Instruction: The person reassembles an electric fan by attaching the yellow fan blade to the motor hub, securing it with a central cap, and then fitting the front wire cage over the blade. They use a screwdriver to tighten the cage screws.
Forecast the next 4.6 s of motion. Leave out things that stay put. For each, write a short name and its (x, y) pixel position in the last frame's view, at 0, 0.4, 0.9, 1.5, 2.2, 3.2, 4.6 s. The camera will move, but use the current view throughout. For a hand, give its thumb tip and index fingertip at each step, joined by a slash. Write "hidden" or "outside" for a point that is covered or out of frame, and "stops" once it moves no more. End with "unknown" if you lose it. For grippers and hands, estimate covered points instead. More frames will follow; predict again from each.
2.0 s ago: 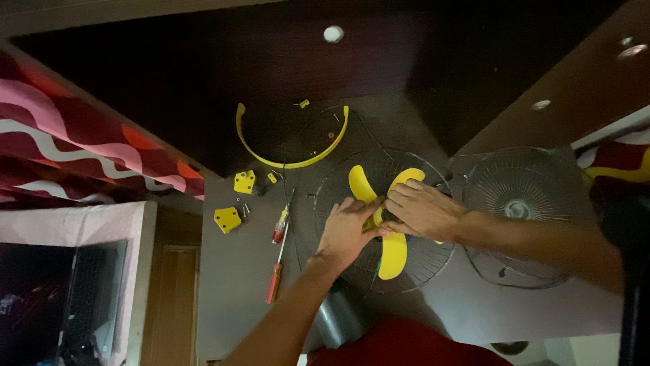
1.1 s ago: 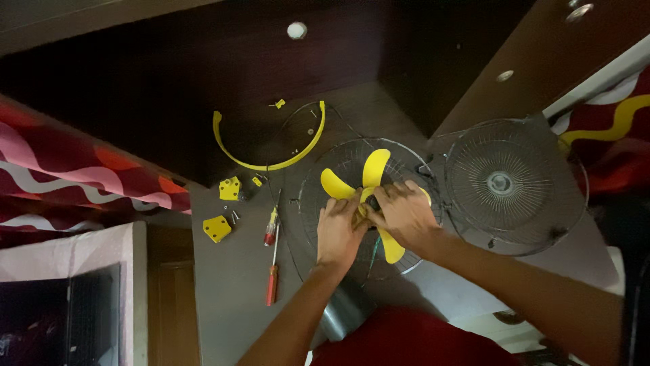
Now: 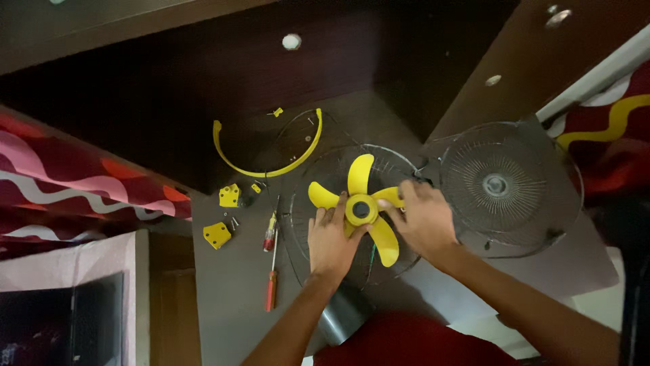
yellow five-blade fan propeller: (361, 209) (363, 206) (364, 198) (364, 198) (345, 203) (339, 204) (339, 204)
round front wire cage with logo badge: (495, 185) (495, 185) (490, 179) (492, 183) (490, 166) (382, 192) (368, 190)
left hand: (369, 227)/(344, 195) (367, 230)/(341, 197) (354, 239)/(329, 208) (350, 238)/(327, 211) (365, 223)/(349, 197) (322, 169)/(343, 150) (294, 216)/(303, 195)
right hand: (382, 204)/(401, 195) (473, 215)/(485, 225) (493, 246)/(501, 240) (515, 260)/(502, 244) (506, 242)/(533, 217) (472, 202)/(480, 173) (456, 216)/(449, 201)

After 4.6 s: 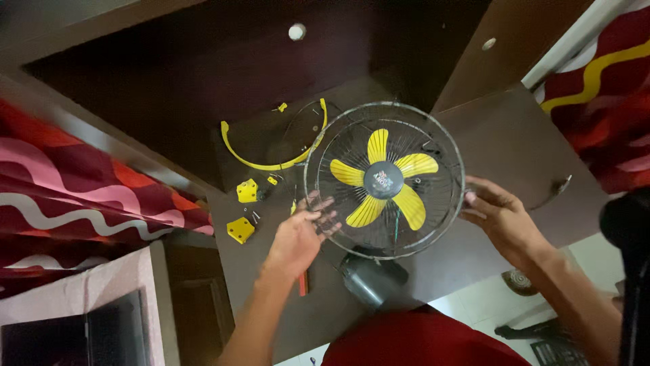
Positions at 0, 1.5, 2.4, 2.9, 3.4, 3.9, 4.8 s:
round front wire cage with logo badge: (383, 180) (369, 192) (372, 198) (376, 199) stops
left hand: (314, 213)/(318, 194) (331, 203)/(299, 202) (335, 212)/(307, 195) (337, 215)/(311, 196) (337, 216)/(301, 202) (335, 215)/(293, 200) (335, 213)/(301, 195)
right hand: (469, 197)/(460, 184) (444, 209)/(444, 202) (444, 208)/(445, 204) (391, 155)/(409, 146) (386, 167)/(414, 146) (387, 166)/(407, 135) (387, 166)/(400, 143)

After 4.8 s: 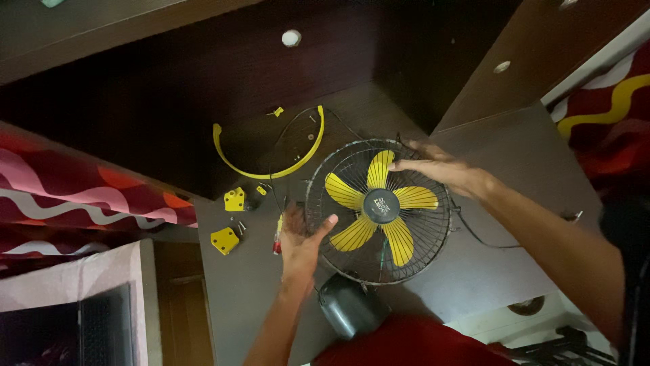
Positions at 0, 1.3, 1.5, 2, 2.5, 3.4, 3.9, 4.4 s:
round front wire cage with logo badge: (381, 205) (380, 217) stops
left hand: (335, 219)/(301, 196) (339, 243)/(307, 227) (344, 245)/(315, 226) (340, 241)/(314, 222) (339, 243)/(306, 222) (343, 242)/(315, 225) (339, 239)/(315, 221) (340, 238)/(313, 220)
right hand: (394, 171)/(409, 145) (383, 180)/(386, 145) (383, 180)/(388, 145) (381, 181)/(386, 144) (382, 181)/(390, 144) (381, 177)/(384, 141) (382, 176)/(382, 142) (382, 177)/(378, 141)

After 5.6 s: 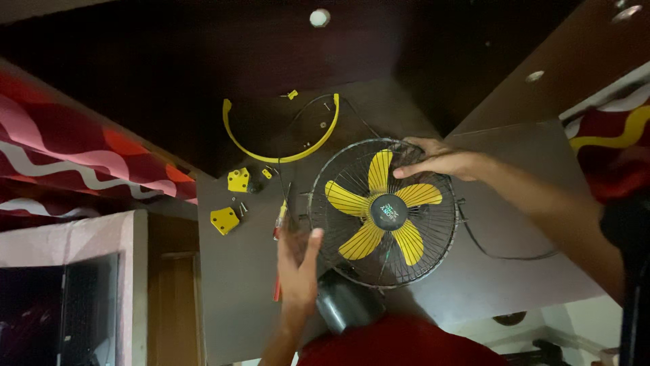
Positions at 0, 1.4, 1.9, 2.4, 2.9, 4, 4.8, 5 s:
long screwdriver with orange-red handle: (277, 277) (357, 136) (355, 133) (357, 137) (354, 131) (354, 129) (361, 124) (366, 130)
left hand: (317, 234)/(294, 218) (351, 141)/(345, 137) (348, 140)/(342, 132) (352, 140)/(344, 135) (350, 140)/(342, 131) (350, 139)/(342, 131) (356, 133)/(349, 121) (360, 133)/(354, 125)
right hand: (397, 177)/(396, 153) (398, 175)/(403, 143) (395, 175)/(397, 145) (396, 174)/(405, 139) stops

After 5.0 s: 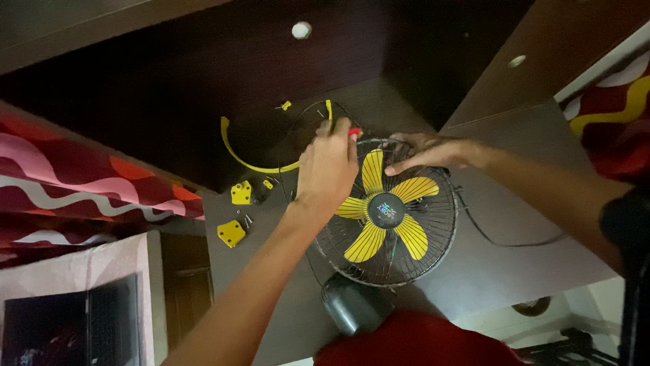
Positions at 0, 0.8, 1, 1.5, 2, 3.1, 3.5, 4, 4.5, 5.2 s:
long screwdriver with orange-red handle: (350, 133) (300, 139) (331, 150) (411, 195) (343, 128) (354, 106) (354, 123) (358, 109) (356, 114) (361, 116)
left hand: (350, 137)/(343, 129) (281, 109)/(284, 108) (338, 128)/(335, 129) (420, 195)/(406, 181) (334, 138)/(330, 135) (344, 115)/(339, 108) (341, 123)/(341, 120) (342, 121)/(346, 115) (342, 125)/(345, 119) (347, 123)/(350, 115)
right hand: (390, 174)/(397, 139) (390, 173)/(397, 137) (389, 173)/(386, 152) (390, 172)/(392, 141) (391, 172)/(390, 142) (390, 169)/(388, 141) (390, 168)/(386, 146) (390, 168)/(386, 143) stops

